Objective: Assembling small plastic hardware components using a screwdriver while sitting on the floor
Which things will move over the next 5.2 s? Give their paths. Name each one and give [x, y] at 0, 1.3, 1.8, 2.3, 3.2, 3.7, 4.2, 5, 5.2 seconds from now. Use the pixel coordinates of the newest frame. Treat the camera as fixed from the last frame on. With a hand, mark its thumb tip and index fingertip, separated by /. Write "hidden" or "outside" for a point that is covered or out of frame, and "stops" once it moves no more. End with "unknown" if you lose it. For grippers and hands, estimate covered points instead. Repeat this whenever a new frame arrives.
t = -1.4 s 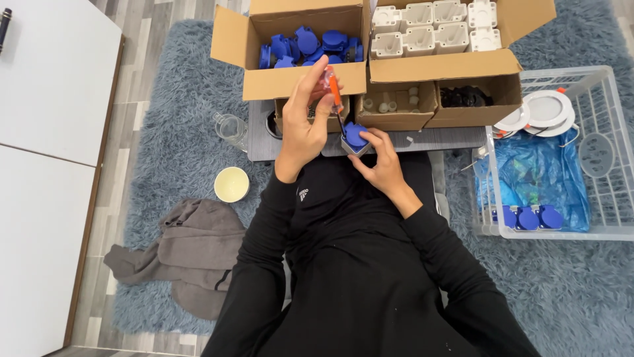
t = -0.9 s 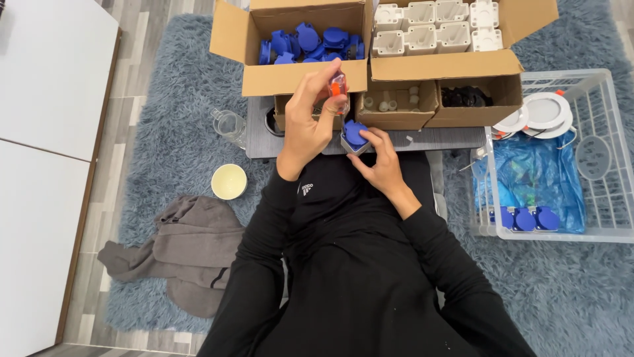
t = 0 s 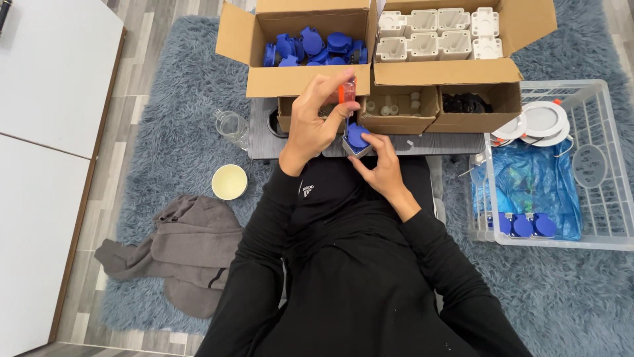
orange-handled screwdriver: [348, 100] [296, 94] [296, 95] [270, 106] [286, 140] [289, 144] [286, 142] [274, 134] [278, 132]
small metal screw: hidden hidden hidden [319, 107] [362, 150] [365, 158] [361, 160] [335, 154] [333, 155]
left hand: [358, 107]/[352, 72] [310, 97]/[281, 77] [308, 97]/[276, 76] [277, 106]/[227, 94] [292, 142]/[225, 120] [294, 145]/[229, 122] [288, 141]/[225, 120] [282, 133]/[221, 108] [289, 133]/[230, 104]
right hand: [352, 159]/[365, 134] [350, 157]/[363, 134] [350, 156]/[363, 133] [348, 160]/[361, 134] [372, 156]/[365, 145] [371, 161]/[369, 152] [367, 165]/[368, 159] [352, 158]/[346, 141] [350, 154]/[350, 138]

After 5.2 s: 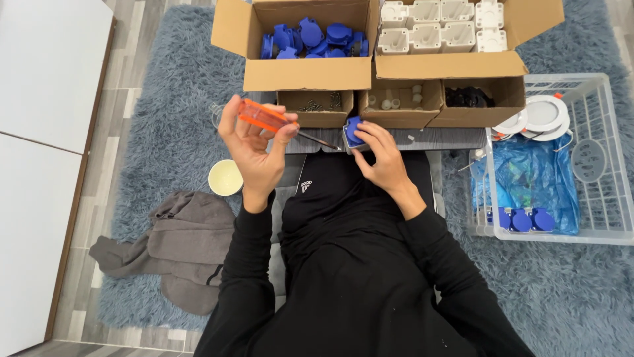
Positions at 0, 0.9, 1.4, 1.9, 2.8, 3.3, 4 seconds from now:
orange-handled screwdriver: [282, 125] [315, 110] [333, 107] [340, 109] stops
left hand: [294, 125]/[233, 94] [328, 116]/[290, 79] [347, 119]/[320, 76] [355, 120]/[335, 77] [333, 104]/[337, 72] [337, 107]/[339, 72] [347, 110]/[340, 73]

